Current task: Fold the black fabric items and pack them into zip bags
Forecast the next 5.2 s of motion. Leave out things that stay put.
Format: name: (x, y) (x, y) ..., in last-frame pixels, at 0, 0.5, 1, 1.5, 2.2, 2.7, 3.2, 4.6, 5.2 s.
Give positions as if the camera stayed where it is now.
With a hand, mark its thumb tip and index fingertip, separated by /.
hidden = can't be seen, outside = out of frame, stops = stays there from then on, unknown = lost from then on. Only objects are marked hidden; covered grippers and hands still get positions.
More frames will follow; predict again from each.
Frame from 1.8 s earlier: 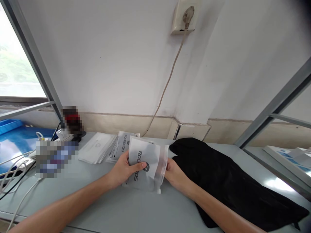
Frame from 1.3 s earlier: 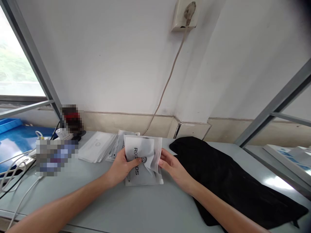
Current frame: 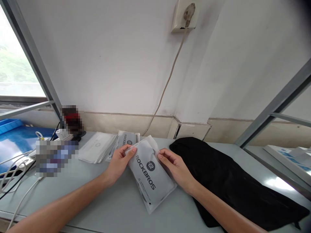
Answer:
frosted ROCKBROS zip bag with black fabric: (152, 173) (152, 175) (153, 175) (152, 175) (153, 178) (146, 168) (147, 167) (151, 171) (151, 172)
left hand: (137, 147)/(138, 153) (138, 149)/(140, 155) (139, 150)/(139, 158) (139, 149)/(138, 158) (141, 153)/(139, 162) (131, 144)/(131, 151) (131, 144)/(131, 152) (134, 147)/(134, 154) (135, 147)/(134, 155)
right hand: (158, 154)/(159, 162) (157, 153)/(161, 163) (157, 153)/(162, 164) (157, 154)/(162, 164) (155, 156)/(162, 166) (156, 155)/(159, 166) (159, 151)/(166, 163) stops

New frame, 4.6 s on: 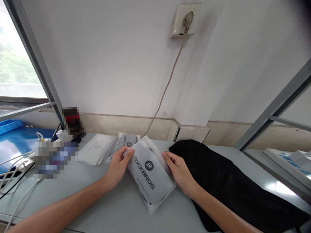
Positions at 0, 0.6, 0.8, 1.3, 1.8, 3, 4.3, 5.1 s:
right hand: (161, 152)/(165, 165) (161, 152)/(165, 165) (161, 153)/(164, 164) (160, 154)/(164, 166) (159, 155)/(162, 167) (159, 155)/(163, 167) (158, 156)/(161, 168) (158, 157)/(157, 168)

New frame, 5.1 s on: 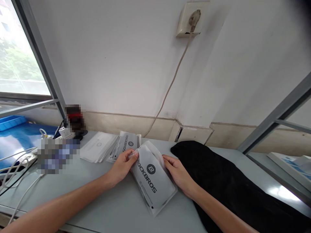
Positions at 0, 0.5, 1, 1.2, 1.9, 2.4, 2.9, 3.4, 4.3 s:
frosted ROCKBROS zip bag with black fabric: (153, 177) (153, 178) (153, 178) (153, 178) (153, 178) (153, 178) (153, 179) (153, 180) (151, 167)
left hand: (141, 152)/(137, 161) (141, 153)/(138, 162) (140, 153)/(138, 162) (141, 153)/(138, 162) (141, 153)/(138, 162) (141, 153)/(138, 162) (141, 154)/(139, 162) (142, 154)/(138, 163) (141, 152)/(140, 149)

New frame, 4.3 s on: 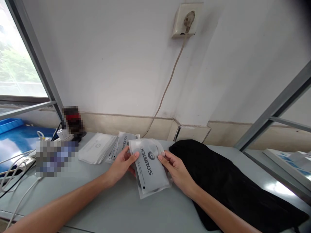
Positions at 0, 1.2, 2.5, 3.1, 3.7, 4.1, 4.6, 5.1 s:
frosted ROCKBROS zip bag with black fabric: (150, 167) (153, 193) (151, 161) (151, 155) (158, 161) (149, 155) (149, 154) (148, 163)
left hand: (140, 152)/(139, 149) (145, 162)/(147, 171) (134, 155)/(140, 147) (142, 161)/(137, 169) (139, 162)/(144, 166) (132, 159)/(143, 149) (138, 156)/(140, 159) (145, 160)/(143, 151)
right hand: (158, 156)/(161, 165) (154, 168)/(152, 174) (164, 154)/(165, 142) (166, 150)/(166, 158) (164, 151)/(162, 151) (162, 153)/(163, 159) (165, 152)/(158, 162) (160, 154)/(161, 159)

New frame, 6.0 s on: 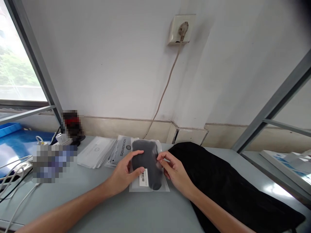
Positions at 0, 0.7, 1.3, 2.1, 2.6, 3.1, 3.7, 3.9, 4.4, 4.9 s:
frosted ROCKBROS zip bag with black fabric: (148, 165) (146, 165) (117, 134) (125, 150) stops
left hand: (143, 166)/(142, 152) (141, 165)/(141, 153) (109, 141)/(110, 130) (120, 146)/(124, 141) (131, 158)/(132, 144) (129, 157)/(133, 144) (136, 163)/(136, 152) stops
right hand: (159, 157)/(160, 162) (157, 159)/(156, 158) (154, 165)/(148, 157) (151, 168)/(147, 168) (151, 169)/(147, 169) (153, 164)/(150, 164) (182, 153)/(181, 146) (183, 153)/(181, 148) (190, 146)/(189, 144) (195, 146)/(192, 141)

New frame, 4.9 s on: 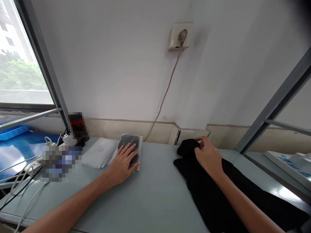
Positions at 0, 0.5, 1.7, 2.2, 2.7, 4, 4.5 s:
black fabric balaclava: (233, 185) (239, 186) (212, 196) (202, 187) (175, 179) (179, 182) (178, 186)
left hand: (139, 162)/(140, 152) (139, 162)/(140, 152) (151, 181)/(155, 170) (142, 162)/(144, 146) (138, 157)/(130, 138) (135, 153)/(137, 147) (154, 191)/(161, 187)
right hand: (198, 146)/(195, 141) (189, 149)/(183, 140) (169, 164)/(176, 165) (171, 158)/(167, 159) (179, 156)/(181, 160) (176, 146)/(172, 145) (179, 151)/(179, 146)

